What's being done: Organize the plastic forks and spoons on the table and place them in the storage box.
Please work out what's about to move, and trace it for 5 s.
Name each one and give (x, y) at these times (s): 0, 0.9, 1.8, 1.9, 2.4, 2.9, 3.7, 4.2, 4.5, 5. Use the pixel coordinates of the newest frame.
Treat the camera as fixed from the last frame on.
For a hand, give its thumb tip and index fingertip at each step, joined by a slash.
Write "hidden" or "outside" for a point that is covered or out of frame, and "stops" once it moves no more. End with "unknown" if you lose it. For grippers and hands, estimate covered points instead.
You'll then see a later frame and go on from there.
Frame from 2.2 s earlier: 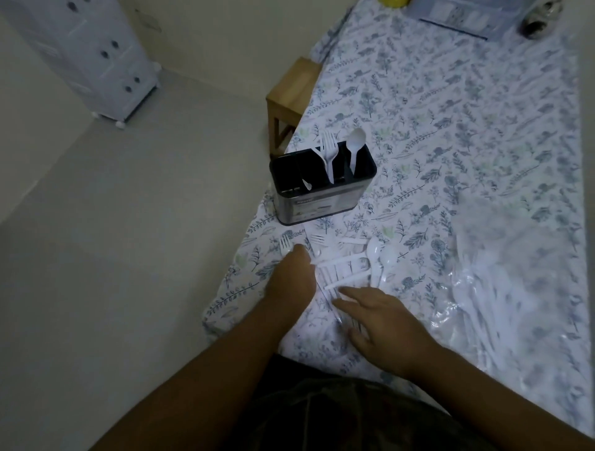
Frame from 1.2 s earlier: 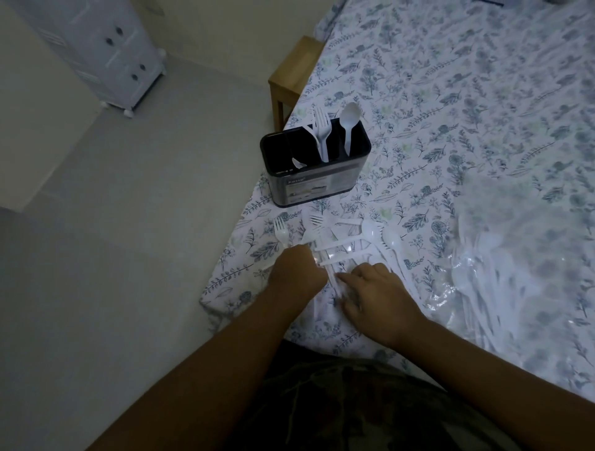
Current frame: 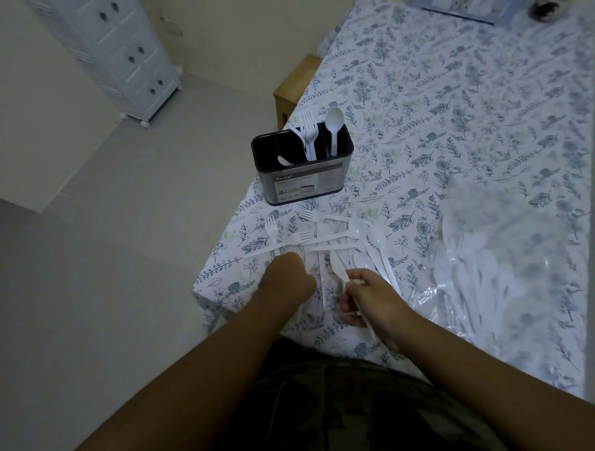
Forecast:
bunch of white plastic knives: (351, 293) (346, 288) (359, 290) (361, 289) (381, 290) (370, 290) (375, 287) (394, 296) (384, 296) (350, 288)
left hand: (307, 276)/(299, 275) (343, 294)/(330, 302) (347, 287)/(343, 295) (352, 286)/(351, 300) (335, 254)/(326, 267) (358, 285)/(362, 291) (359, 284)/(356, 290) (365, 279)/(349, 271) (330, 292)/(318, 289) (340, 296)/(343, 287)
right hand: (347, 288)/(341, 274) (339, 284)/(332, 287) (352, 278)/(344, 290) (353, 280)/(346, 292) (373, 287)/(367, 290) (358, 283)/(357, 280) (365, 289)/(358, 279) (383, 295)/(379, 284) (375, 299)/(373, 289) (342, 288)/(339, 285)

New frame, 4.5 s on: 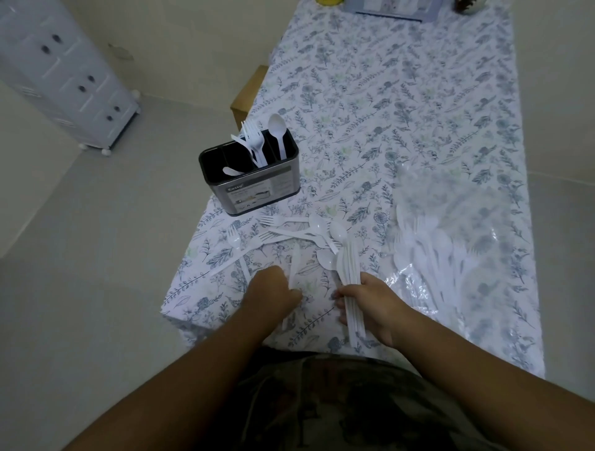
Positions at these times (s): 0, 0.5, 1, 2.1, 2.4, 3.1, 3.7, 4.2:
bunch of white plastic knives: (351, 288) (316, 287) (298, 264) (282, 261) (279, 244) (223, 106) (229, 153) (229, 153)
bunch of white plastic forks: (239, 255) (239, 255) (239, 255) (239, 255) (239, 255) (239, 255) (239, 255) (228, 263)
left hand: (298, 293)/(285, 292) (304, 295)/(307, 286) (289, 269)/(295, 260) (272, 273)/(275, 273) (263, 262)/(263, 251) (212, 130)/(214, 122) (200, 170)/(208, 166) (228, 272)/(225, 280)
right hand: (339, 293)/(337, 283) (306, 287)/(302, 284) (293, 271)/(284, 270) (283, 274)/(285, 277) (275, 260)/(284, 265) (225, 131)/(232, 133) (253, 164)/(255, 169) (283, 261)/(282, 260)

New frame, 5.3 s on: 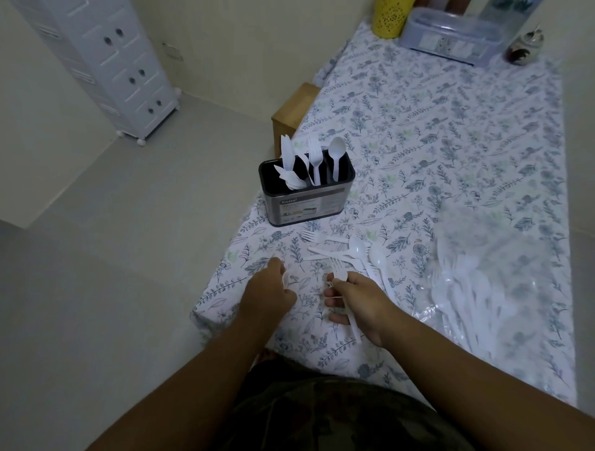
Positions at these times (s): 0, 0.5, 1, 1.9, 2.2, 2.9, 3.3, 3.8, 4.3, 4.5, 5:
bunch of white plastic forks: (346, 298) (344, 297) (343, 297) (368, 302) (358, 315) (380, 312) (370, 307) (377, 312) (380, 311) (374, 308) (362, 300)
white plastic fork: (282, 270) (337, 275) hidden hidden hidden hidden hidden hidden hidden hidden hidden
white plastic fork: (325, 238) (325, 238) (325, 238) (322, 245) (356, 321) hidden hidden hidden hidden hidden hidden
left hand: (287, 291)/(284, 277) (333, 280)/(341, 274) (335, 270)/(335, 274) (302, 244)/(307, 241) (349, 289)/(357, 289) (323, 281)/(322, 275) (343, 306)/(338, 294) (344, 283)/(348, 283) (304, 273)/(306, 267) (306, 291)/(300, 280) (355, 310)/(354, 282)
right hand: (333, 280)/(325, 281) (340, 273)/(330, 272) (338, 270)/(326, 274) (360, 289)/(352, 288) (353, 278)/(332, 295) (367, 299)/(361, 306) (360, 292)/(352, 298) (371, 295)/(360, 301) (376, 295)/(365, 301) (365, 295)/(358, 298) (356, 291)/(349, 303)

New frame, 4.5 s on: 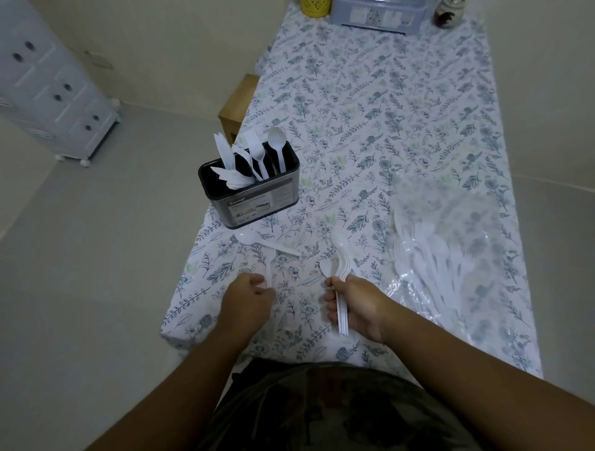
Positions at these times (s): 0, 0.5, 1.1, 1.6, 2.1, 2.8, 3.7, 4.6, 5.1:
bunch of white plastic forks: (342, 292) (327, 286) (319, 277) (296, 224) (263, 134) (255, 158) stops
bunch of white plastic spoons: (321, 256) (321, 256) (321, 256) (321, 256) (321, 256) (256, 232) (379, 266) (383, 274) (336, 265)
left hand: (272, 289)/(264, 279) (321, 298)/(317, 271) (314, 281)/(312, 270) (288, 228)/(292, 219) (246, 133)/(255, 132) (226, 183)/(230, 174) (329, 261)/(325, 264) (344, 243)/(333, 235) (325, 250)/(330, 243)
right hand: (331, 281)/(324, 285) (320, 279)/(315, 293) (317, 275)/(323, 289) (298, 229)/(294, 237) (263, 139)/(260, 140) (267, 240)/(268, 230) (376, 268)/(366, 268) (384, 282)/(375, 283) (333, 254)/(330, 251)

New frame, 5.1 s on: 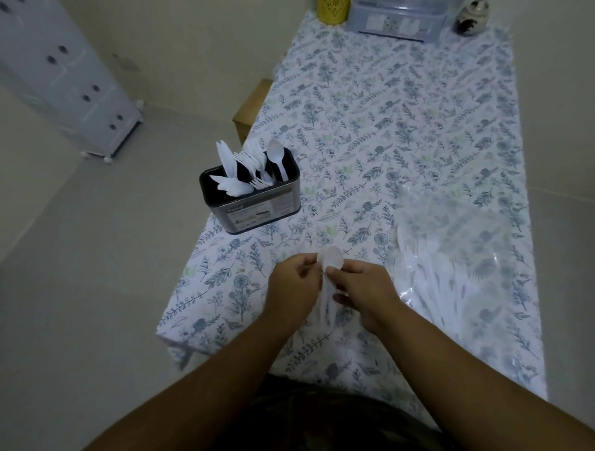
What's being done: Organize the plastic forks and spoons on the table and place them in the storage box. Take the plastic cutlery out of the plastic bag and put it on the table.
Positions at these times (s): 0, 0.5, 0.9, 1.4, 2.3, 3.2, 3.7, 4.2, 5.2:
bunch of white plastic spoons: (329, 279) (294, 229) (279, 131) (283, 157) stops
clear plastic bag: (450, 270) (450, 270) (450, 270) (450, 270) (450, 270) (465, 291) (474, 291) (478, 295) (481, 291)
left hand: (319, 263)/(325, 256) (284, 223)/(285, 211) (268, 123)/(264, 122) (290, 176)/(293, 167) (408, 360)/(412, 329) (366, 356)/(378, 320) (370, 356)/(382, 319) (365, 363)/(389, 324) (360, 348)/(389, 316)
right hand: (328, 267)/(326, 264) (301, 226)/(293, 227) (283, 120)/(285, 119) (309, 180)/(309, 163) (429, 376)/(436, 348) (398, 325)/(394, 327) (412, 321)/(403, 315) (443, 305)/(444, 316) (490, 296)/(498, 305)

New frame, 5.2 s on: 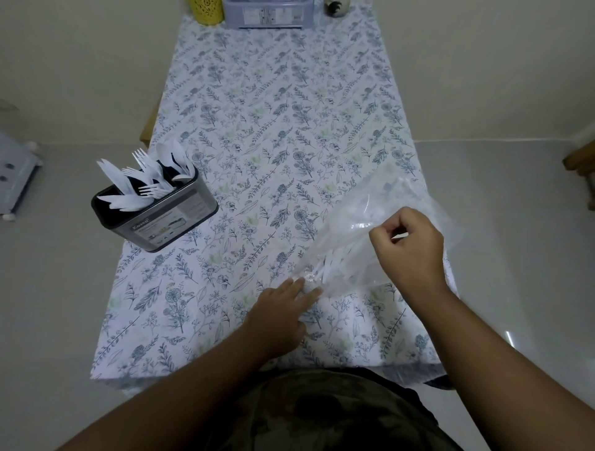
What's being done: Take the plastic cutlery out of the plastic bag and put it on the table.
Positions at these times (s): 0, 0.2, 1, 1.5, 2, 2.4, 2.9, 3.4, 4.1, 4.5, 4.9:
clear plastic bag: (377, 232) (377, 231) (369, 242) (371, 228) (357, 234) (361, 235) (356, 233) (366, 232) (362, 230) (358, 232) (355, 231)
bundle of mixed white plastic cutlery: (342, 256) (342, 256) (340, 247) (334, 245) (306, 259) (300, 261) (301, 257) (318, 256) (320, 254) (314, 258) (292, 270)
left hand: (301, 319)/(319, 281) (303, 317)/(319, 279) (314, 275)/(311, 253) (301, 264)/(303, 247) (300, 293)/(292, 295) (293, 286)/(288, 273) (315, 284)/(297, 247) (336, 283)/(306, 250) (323, 270)/(316, 253) (315, 272)/(307, 254) (287, 291)/(277, 276)
right hand: (381, 234)/(387, 239) (381, 233)/(387, 238) (366, 245)/(369, 226) (372, 206)/(370, 204) (350, 224)/(348, 220) (319, 250)/(323, 229) (327, 241)/(326, 245) (348, 233)/(341, 239) (344, 233)/(339, 234) (334, 235)/(333, 227) (328, 237)/(327, 228)

